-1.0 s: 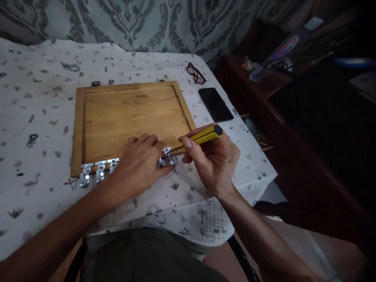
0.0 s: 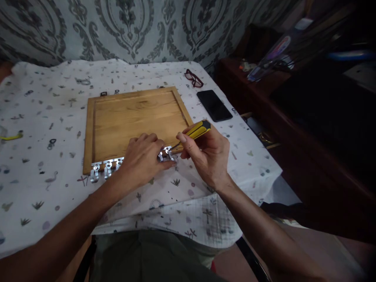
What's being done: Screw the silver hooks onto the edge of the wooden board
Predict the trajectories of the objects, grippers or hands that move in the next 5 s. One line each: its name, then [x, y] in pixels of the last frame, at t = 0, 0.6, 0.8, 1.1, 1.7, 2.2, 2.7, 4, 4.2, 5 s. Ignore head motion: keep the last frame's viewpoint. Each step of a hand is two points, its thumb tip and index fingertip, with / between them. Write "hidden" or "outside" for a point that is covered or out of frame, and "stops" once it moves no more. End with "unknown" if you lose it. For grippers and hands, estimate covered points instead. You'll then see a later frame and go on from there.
yellow and black screwdriver: [191, 135] [184, 135] [177, 132] [161, 141] [177, 125] [154, 145] [160, 145] [164, 144] [163, 144] [174, 135]
right hand: [176, 134]/[186, 141] [183, 125]/[178, 124] [186, 97]/[171, 119] [168, 88]/[196, 134] [185, 82]/[179, 125] [159, 129]/[193, 145] [196, 43]/[190, 123] [197, 75]/[195, 142] [196, 77]/[192, 144] [171, 106]/[175, 149]

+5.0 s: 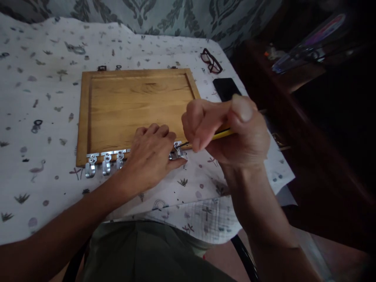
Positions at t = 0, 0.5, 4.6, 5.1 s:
yellow and black screwdriver: [216, 136] [179, 140] [218, 137] [198, 127]

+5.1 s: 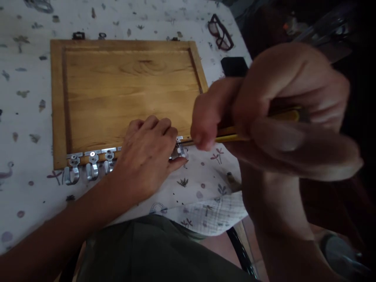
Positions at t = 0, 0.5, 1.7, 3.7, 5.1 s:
yellow and black screwdriver: hidden [193, 140] [214, 136] [274, 129] hidden

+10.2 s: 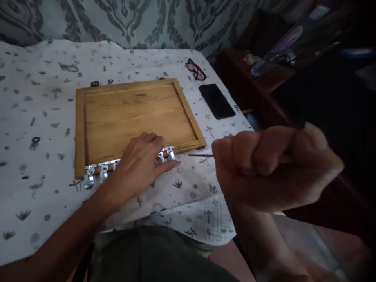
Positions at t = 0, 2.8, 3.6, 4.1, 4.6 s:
yellow and black screwdriver: [209, 156] [203, 115] [196, 122] [194, 123] [182, 118]
silver metal hook: [69, 67] [49, 88] [68, 75] [70, 77] [49, 70]
left hand: [172, 159]/[160, 155] [55, 82]/[43, 74] [67, 72]/[58, 65] [65, 69]/[60, 66] [49, 54]/[51, 55]
right hand: [280, 116]/[287, 166] [214, 99]/[212, 96] [200, 107]/[201, 107] [198, 110]/[200, 108] [187, 113]/[188, 112]

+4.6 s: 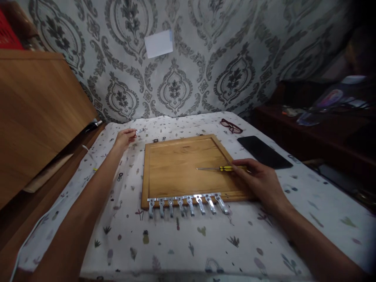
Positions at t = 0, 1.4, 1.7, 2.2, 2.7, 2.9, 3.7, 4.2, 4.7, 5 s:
silver metal hook: [135, 135] [260, 192] [241, 199] [235, 201] [233, 201] [233, 201] [232, 203] stops
left hand: [139, 128]/[138, 128] [243, 188]/[236, 195] [227, 189]/[233, 193] [221, 189]/[223, 195] [221, 192]/[219, 196] [218, 191]/[217, 196] [215, 191]/[216, 194] [218, 191]/[221, 194] [221, 190]/[227, 199] [221, 191]/[227, 199]
right hand: [230, 164]/[230, 163] [272, 196]/[262, 206] [245, 209]/[239, 215] [235, 206]/[231, 216] [233, 207]/[231, 221] [232, 208]/[231, 220] [234, 212]/[238, 220] stops

